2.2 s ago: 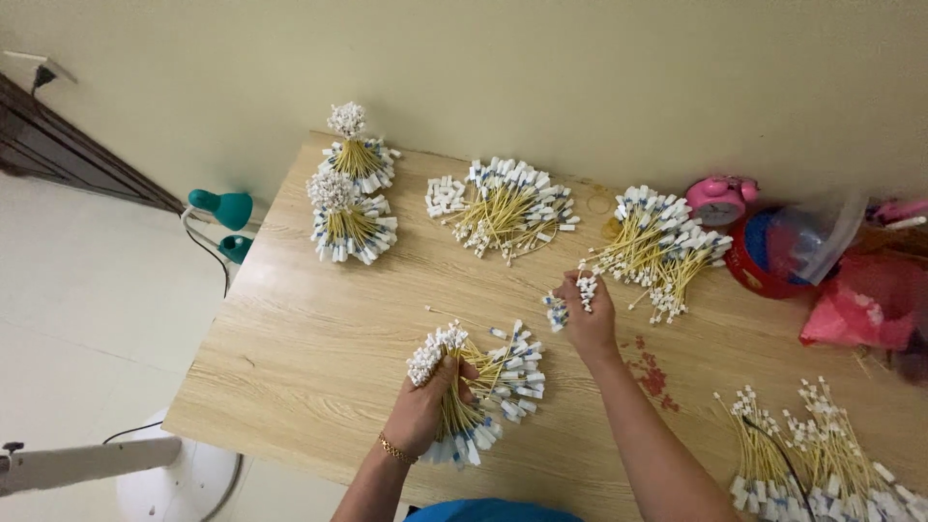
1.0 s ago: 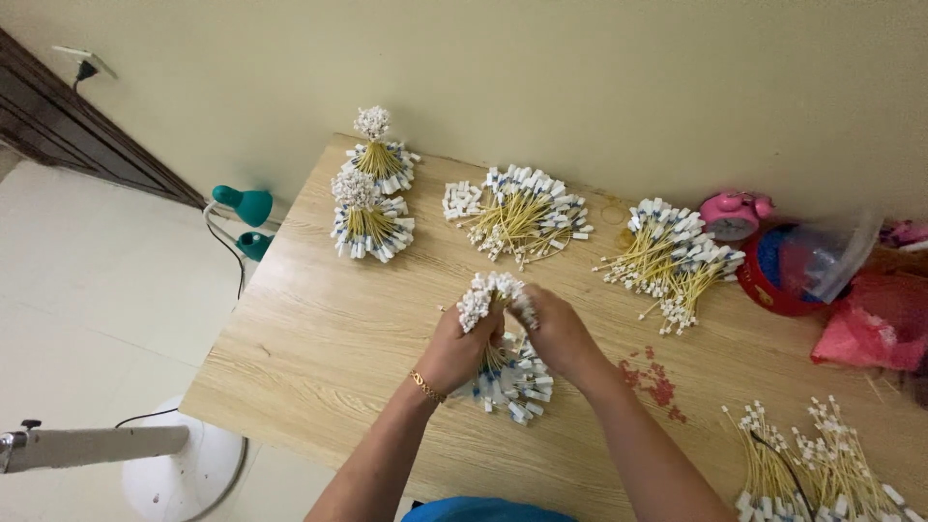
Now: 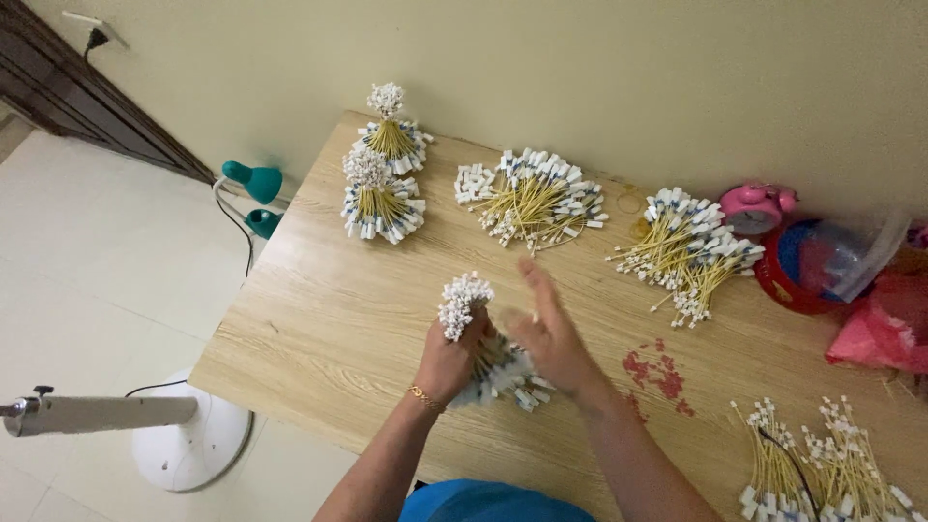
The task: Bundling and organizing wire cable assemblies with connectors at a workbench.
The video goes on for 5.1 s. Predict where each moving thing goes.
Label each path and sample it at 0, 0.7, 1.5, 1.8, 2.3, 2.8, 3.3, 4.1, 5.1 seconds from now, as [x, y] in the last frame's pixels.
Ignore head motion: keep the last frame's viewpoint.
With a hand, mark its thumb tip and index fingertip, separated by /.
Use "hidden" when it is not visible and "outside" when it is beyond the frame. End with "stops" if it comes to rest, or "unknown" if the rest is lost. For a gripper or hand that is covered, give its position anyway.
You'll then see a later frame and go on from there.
large bundle of yellow wires with white connectors: [476, 336] [376, 392] [384, 408] [393, 404] [405, 405] [412, 403] [416, 398] [429, 396] [436, 402]
small bunch of yellow wires: hidden hidden [499, 346] [503, 342] [534, 298] [542, 299] [577, 273] [584, 275] [578, 294]
left hand: [483, 315]/[486, 325] [367, 347]/[381, 349] [376, 366]/[389, 365] [386, 364]/[398, 363] [397, 362]/[410, 365] [403, 359]/[417, 365] [410, 356]/[424, 358] [424, 352]/[437, 359] [437, 358]/[443, 381]
right hand: [501, 315]/[517, 263] [510, 349]/[502, 346] [483, 388]/[487, 337] [505, 348]/[497, 341] [520, 307]/[524, 293] [521, 309]/[525, 302] [574, 265]/[569, 265] [583, 268]/[585, 245] [568, 272]/[571, 268]

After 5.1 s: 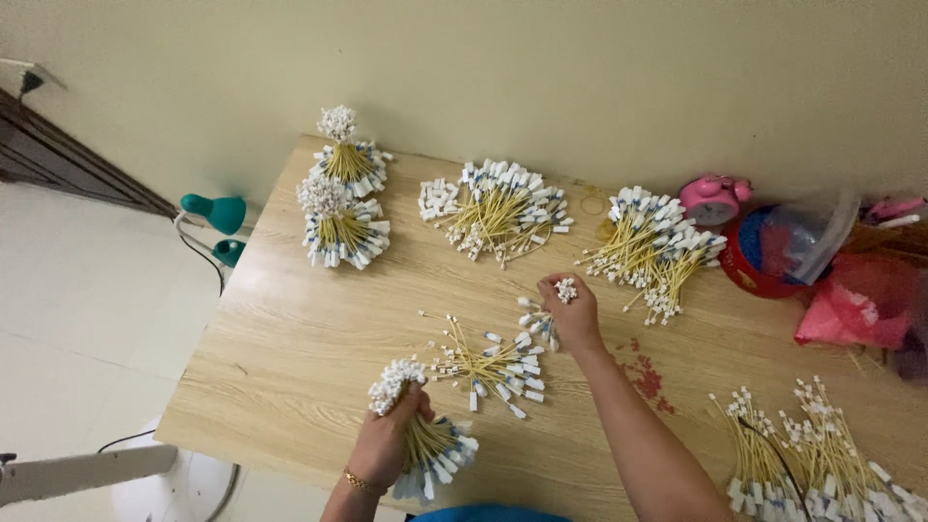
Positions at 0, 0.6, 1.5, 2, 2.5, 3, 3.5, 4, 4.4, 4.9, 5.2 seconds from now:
large bundle of yellow wires with white connectors: [418, 431] [459, 348] [458, 365] [449, 390] [383, 421] [360, 447] [364, 442] [379, 439] [393, 433] [403, 427] [409, 425]
small bunch of yellow wires: hidden hidden hidden hidden [484, 356] [472, 354] [476, 360] [498, 318] [541, 291] [555, 292] [545, 298]
left hand: [415, 386]/[424, 408] [472, 327]/[476, 316] [477, 370]/[474, 337] [462, 371]/[471, 368] [378, 383]/[389, 380] [354, 411]/[364, 407] [360, 407]/[370, 402] [376, 411]/[383, 401] [390, 400]/[396, 395] [406, 397]/[412, 395] [409, 399]/[416, 389]
right hand: [542, 284]/[545, 280] [474, 329]/[473, 292] [467, 343]/[451, 307] [500, 325]/[476, 272] [491, 284]/[487, 275] [461, 333]/[471, 329] [463, 369]/[471, 353] [490, 315]/[485, 308] [529, 288]/[527, 283] [550, 282]/[543, 287] [533, 289]/[533, 284]

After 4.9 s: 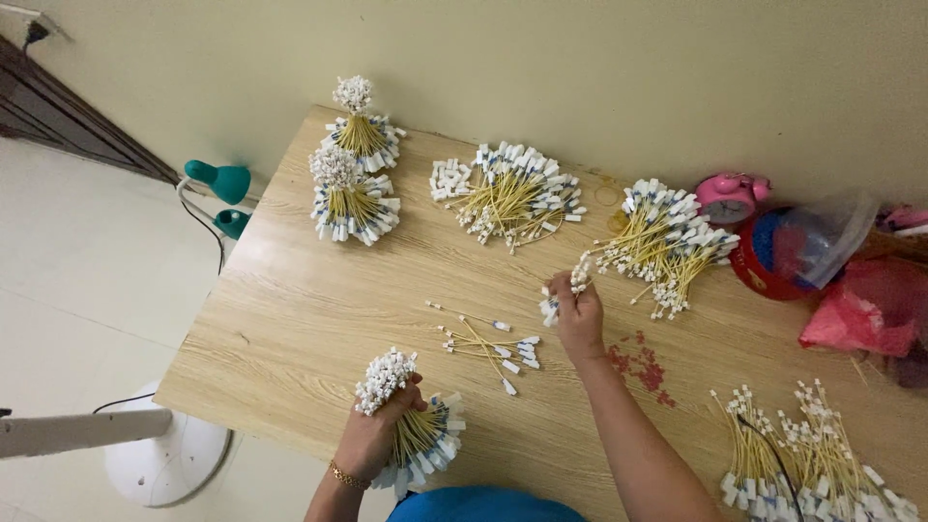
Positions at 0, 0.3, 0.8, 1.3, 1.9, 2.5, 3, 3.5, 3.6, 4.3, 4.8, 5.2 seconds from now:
large bundle of yellow wires with white connectors: [409, 418] [414, 415] [420, 414] [424, 397] [449, 366] [349, 390] [392, 401] [409, 400] [409, 404] [432, 426] [367, 435] [371, 447]
small bunch of yellow wires: [567, 289] [557, 294] [551, 294] [522, 298] hidden hidden hidden hidden hidden hidden hidden hidden
single yellow wire with white connector: hidden hidden hidden hidden hidden [509, 342] [504, 342] [439, 335] [431, 346] [437, 381] hidden hidden
left hand: [413, 387]/[418, 385] [416, 390]/[423, 380] [425, 388]/[430, 381] [431, 383]/[436, 364] [464, 354]/[461, 326] [329, 357]/[340, 356] [378, 362]/[389, 360] [407, 357]/[411, 366] [408, 360]/[415, 363] [432, 392]/[440, 379] [360, 399]/[368, 389] [362, 409]/[368, 399]
right hand: [562, 279]/[554, 283] [544, 285]/[544, 279] [543, 283]/[538, 281] [520, 290]/[511, 294] [471, 336]/[454, 297] [525, 338]/[529, 330] [516, 338]/[522, 334] [466, 392]/[446, 357] [454, 400]/[440, 362] [426, 379]/[433, 372] [454, 296]/[462, 284] [446, 372]/[445, 315]

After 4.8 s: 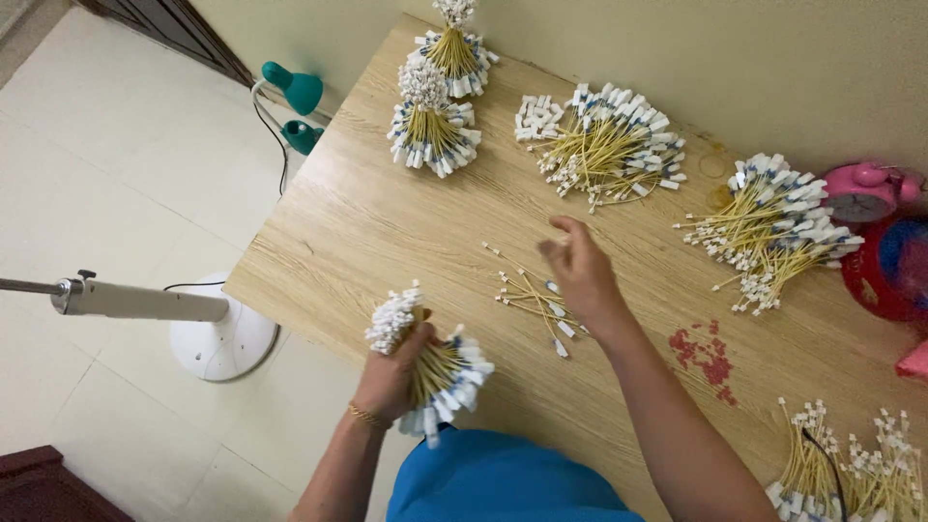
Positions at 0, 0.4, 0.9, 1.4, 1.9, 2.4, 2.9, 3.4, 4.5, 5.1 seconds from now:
large bundle of yellow wires with white connectors: [426, 362] [427, 374] [445, 369] [456, 362] [456, 369] [470, 369] [477, 372] [517, 317] [553, 323] [565, 408]
small bunch of yellow wires: [538, 302] [538, 303] [548, 311] [561, 290] [572, 290] [591, 287] [590, 290] [585, 292] [607, 298] hidden
left hand: [426, 327]/[432, 319] [424, 337]/[429, 328] [444, 334]/[449, 329] [457, 326]/[462, 317] [457, 331]/[463, 326] [472, 333]/[477, 326] [480, 336]/[482, 330] [538, 312]/[545, 300] [583, 314]/[575, 269] [582, 370]/[592, 372]
right hand: [538, 241]/[546, 231] [508, 318]/[516, 260] [550, 295]/[556, 291] [546, 286]/[558, 292] [565, 277]/[562, 278] [583, 286]/[580, 275] [584, 283]/[582, 276] [574, 286]/[573, 278] [587, 289]/[581, 244] [563, 328]/[548, 307]

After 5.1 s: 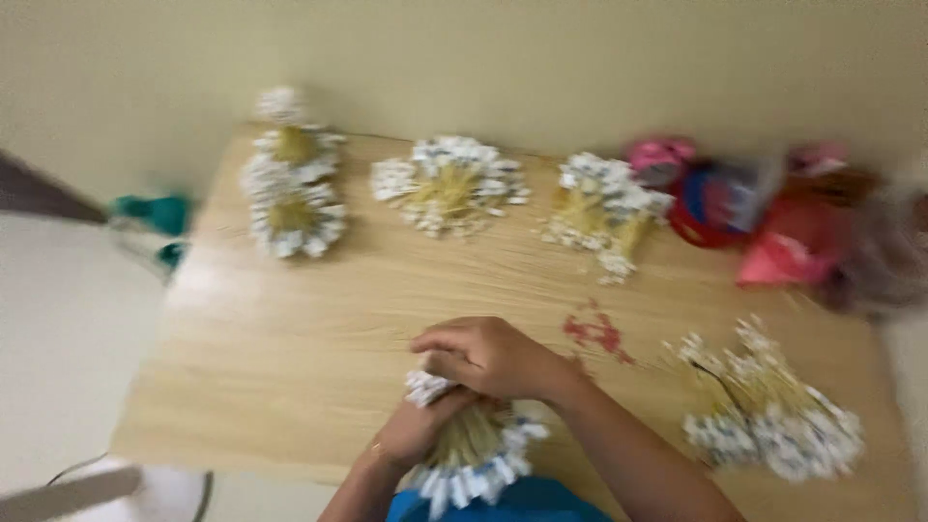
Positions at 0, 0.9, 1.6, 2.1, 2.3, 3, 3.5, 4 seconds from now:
large bundle of yellow wires with white connectors: [464, 432] [444, 413] [420, 342] [436, 305] [447, 306] [426, 350] [385, 327] [404, 341]
yellow rubber band: hidden hidden [559, 156] [505, 221] [480, 256] [456, 297] [384, 364] hidden
left hand: [473, 391]/[485, 389] [448, 377]/[458, 372] [421, 330]/[422, 326] [449, 289]/[451, 263] [470, 284]/[463, 244] [436, 340]/[445, 325] [413, 321]/[410, 300] [407, 299]/[413, 289]
right hand: [433, 361]/[421, 346] [506, 236]/[505, 233] [559, 173]/[559, 177] [513, 223]/[508, 234] [489, 261]/[485, 274] [498, 252]/[470, 256] [445, 398]/[405, 366] [549, 315]/[499, 294]

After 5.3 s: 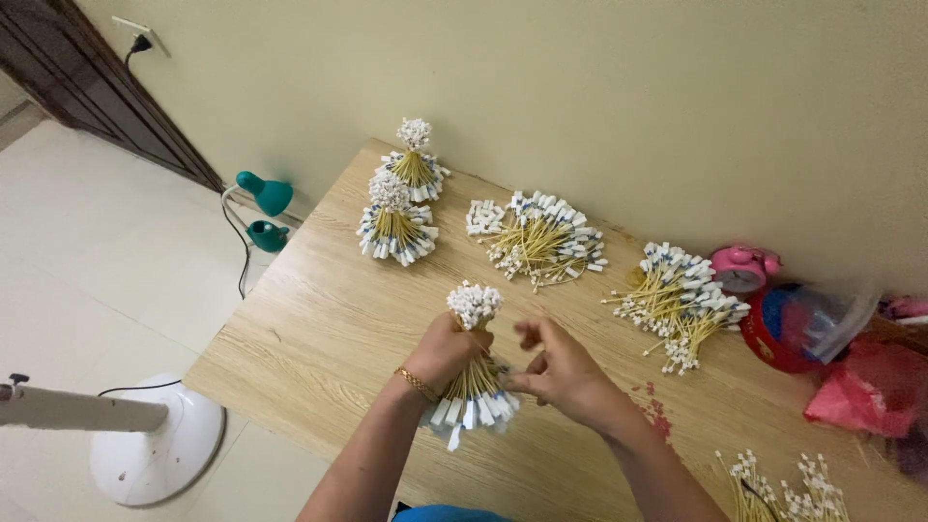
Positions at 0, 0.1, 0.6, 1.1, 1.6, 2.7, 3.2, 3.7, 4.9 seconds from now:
large bundle of yellow wires with white connectors: [473, 365] [474, 367] [494, 385] [490, 368] [478, 361] [446, 333] [312, 210] [346, 160] [373, 133]
left hand: [490, 339]/[490, 330] [496, 343]/[498, 324] [521, 377]/[521, 353] [476, 374]/[485, 341] [482, 377]/[478, 327] [473, 336]/[466, 313] [321, 192]/[304, 185] [355, 147]/[341, 140] [357, 161]/[342, 145]
right hand: [503, 379]/[517, 326] [520, 377]/[523, 349] [481, 367]/[486, 306] [488, 344]/[495, 318] [500, 359]/[504, 319] [438, 344]/[449, 297] [523, 355]/[536, 334] [542, 412]/[556, 390] [517, 425]/[531, 397]

